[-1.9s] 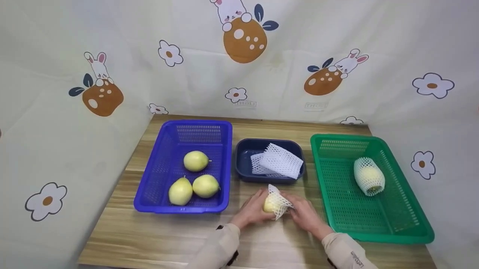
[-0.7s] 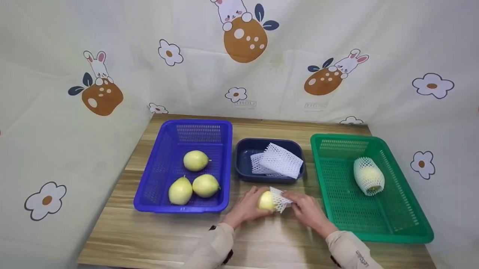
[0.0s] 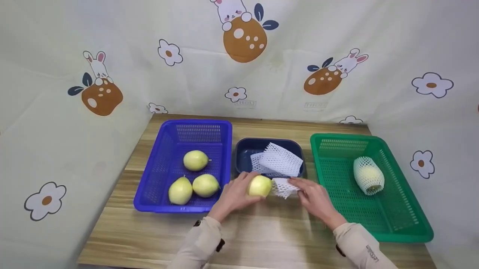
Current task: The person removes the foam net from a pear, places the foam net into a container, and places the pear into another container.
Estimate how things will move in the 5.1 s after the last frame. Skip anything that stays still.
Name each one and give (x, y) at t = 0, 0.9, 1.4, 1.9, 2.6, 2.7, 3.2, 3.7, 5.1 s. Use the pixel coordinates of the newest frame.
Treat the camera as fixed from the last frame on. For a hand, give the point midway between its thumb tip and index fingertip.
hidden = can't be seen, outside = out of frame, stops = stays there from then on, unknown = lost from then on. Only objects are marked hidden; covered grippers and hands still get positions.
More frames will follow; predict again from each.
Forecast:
yellow pear: (260, 187) (240, 159) (232, 147) (223, 141) (215, 143) (214, 143) (206, 150) (203, 156) (210, 167)
white foam net: (285, 188) (297, 160) (296, 147) (293, 137) (286, 137) (286, 137) (285, 138) (281, 141) (277, 159)
left hand: (260, 188) (240, 160) (231, 148) (223, 142) (214, 143) (213, 144) (205, 150) (203, 156) (210, 164)
right hand: (292, 188) (303, 161) (303, 148) (300, 138) (294, 137) (294, 137) (291, 138) (287, 139) (272, 164)

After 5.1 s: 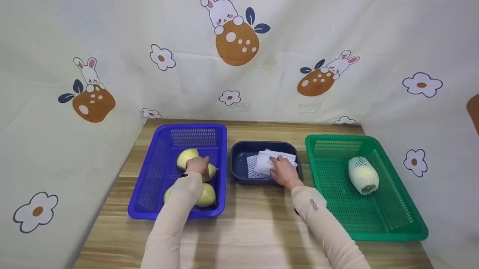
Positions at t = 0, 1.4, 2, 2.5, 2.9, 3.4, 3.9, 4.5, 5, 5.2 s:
left hand: (205, 168) (212, 155) (235, 150) (238, 161) (237, 169) stops
right hand: (268, 166) (274, 159) (299, 146) (317, 144) (330, 145) (346, 153) (350, 159) (353, 166) (354, 173) (354, 174)

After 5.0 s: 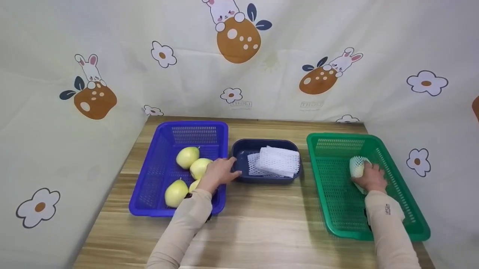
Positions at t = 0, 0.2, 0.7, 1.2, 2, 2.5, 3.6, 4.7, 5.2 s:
yellow pear: (362, 172) (361, 172) (360, 173) (361, 172) (362, 167) (360, 162) (356, 156) (340, 150) (332, 149)
white foam net: (360, 169) (360, 169) (359, 170) (360, 170) (359, 164) (357, 160) (353, 154) (338, 147) (330, 146)
right hand: (356, 172) (356, 173) (356, 173) (356, 173) (357, 167) (356, 164) (353, 157) (338, 150) (332, 150)

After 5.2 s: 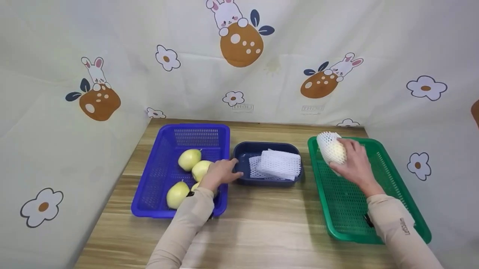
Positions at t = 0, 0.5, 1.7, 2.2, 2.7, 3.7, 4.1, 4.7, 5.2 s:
yellow pear: (334, 151) (327, 151) (306, 156) (296, 162) (287, 169) (272, 185) (268, 191) (264, 200) (264, 202)
white foam net: (332, 148) (324, 148) (303, 153) (293, 159) (283, 166) (268, 183) (265, 189) (260, 198) (261, 200)
right hand: (333, 153) (325, 153) (305, 158) (294, 165) (285, 171) (270, 189) (266, 194) (261, 203) (262, 205)

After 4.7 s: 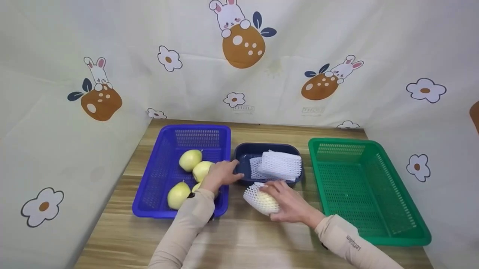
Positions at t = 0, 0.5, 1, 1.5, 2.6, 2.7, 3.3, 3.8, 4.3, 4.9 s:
yellow pear: (265, 200) (265, 202) (266, 202) (267, 205) (267, 207) (267, 207) (271, 206) (274, 206) stops
white foam net: (261, 199) (262, 201) (263, 202) (264, 204) (264, 206) (265, 206) (269, 207) (274, 206) stops
left hand: (238, 171) (238, 171) (238, 172) (238, 172) (245, 173) (247, 174) (260, 193) (265, 206) (269, 204) (269, 203)
right hand: (262, 204) (263, 206) (263, 207) (265, 209) (266, 211) (266, 211) (271, 209) (275, 208) stops

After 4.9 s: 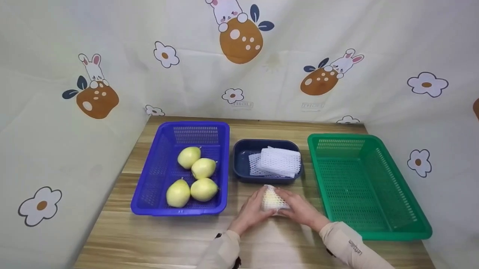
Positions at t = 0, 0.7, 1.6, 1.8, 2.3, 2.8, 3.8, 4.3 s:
yellow pear: (273, 200) (274, 202) (271, 200) (273, 200) (273, 200) (273, 200) (259, 184) (240, 162)
white foam net: (275, 200) (277, 201) (277, 203) (277, 203) (278, 203) (281, 204) (287, 187) (293, 163)
left hand: (268, 199) (266, 197) (266, 200) (268, 200) (270, 199) (270, 201) (258, 184) (240, 162)
right hand: (273, 202) (278, 203) (277, 203) (276, 203) (277, 199) (281, 199) (293, 185) (300, 162)

